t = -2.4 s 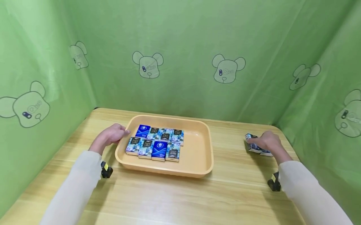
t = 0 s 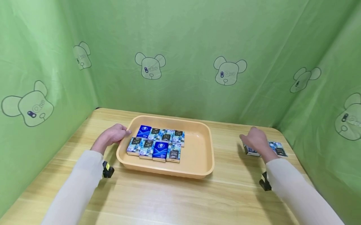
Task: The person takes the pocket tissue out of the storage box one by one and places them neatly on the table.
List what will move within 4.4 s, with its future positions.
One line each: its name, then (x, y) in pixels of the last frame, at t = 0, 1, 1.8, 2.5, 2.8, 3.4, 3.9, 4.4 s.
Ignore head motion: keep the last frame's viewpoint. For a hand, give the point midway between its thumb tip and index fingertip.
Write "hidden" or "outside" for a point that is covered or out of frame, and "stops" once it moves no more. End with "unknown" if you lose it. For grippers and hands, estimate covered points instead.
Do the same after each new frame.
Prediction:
right hand: (252, 138) (209, 128) (183, 138) (184, 146) (185, 150) (184, 151) (185, 152) (185, 147)

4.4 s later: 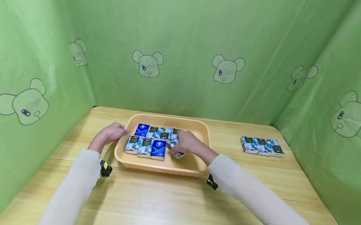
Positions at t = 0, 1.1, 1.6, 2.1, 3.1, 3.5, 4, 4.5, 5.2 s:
floral tissue pack: (175, 149) (221, 126) (236, 135) (236, 139) (237, 142) stops
right hand: (184, 145) (228, 125) (243, 134) (243, 138) (243, 140) (243, 141) (245, 138) stops

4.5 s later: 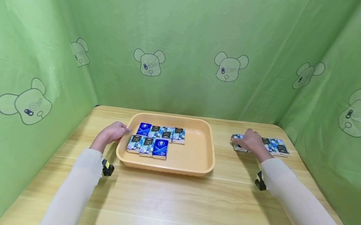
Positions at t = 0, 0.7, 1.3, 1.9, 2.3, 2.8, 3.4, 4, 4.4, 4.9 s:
floral tissue pack: (179, 135) (179, 135) (179, 135) (179, 135) (179, 135) (180, 138) (182, 143) (184, 144) (184, 142) (190, 130)
right hand: (249, 137) (246, 136) (222, 124) (195, 127) (188, 131) (190, 135) (189, 135) (191, 138) (191, 139) (198, 128)

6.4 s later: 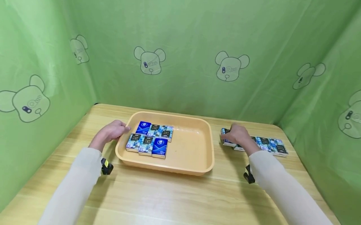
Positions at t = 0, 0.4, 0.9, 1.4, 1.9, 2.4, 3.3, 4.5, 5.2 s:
right hand: (235, 133) (234, 135) (234, 136) (232, 136) (233, 136) (234, 133) (196, 120) (164, 144) (169, 148)

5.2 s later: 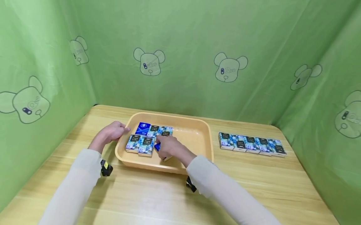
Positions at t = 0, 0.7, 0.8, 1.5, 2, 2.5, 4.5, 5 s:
dark blue tissue pack: (161, 151) (162, 151) (162, 151) (164, 150) (175, 137) (216, 128) (283, 164) (283, 164)
right hand: (169, 149) (168, 149) (168, 148) (173, 145) (185, 137) (224, 126) (291, 162) unknown

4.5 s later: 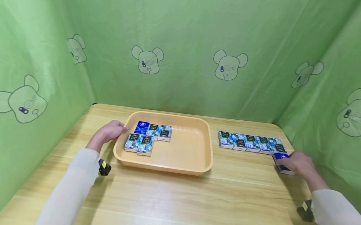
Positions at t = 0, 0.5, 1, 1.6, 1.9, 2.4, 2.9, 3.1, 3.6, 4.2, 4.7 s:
floral tissue pack: (165, 133) (165, 133) (165, 133) (165, 133) (165, 133) (165, 133) (161, 131) (162, 132) (164, 133) (165, 136) (172, 129)

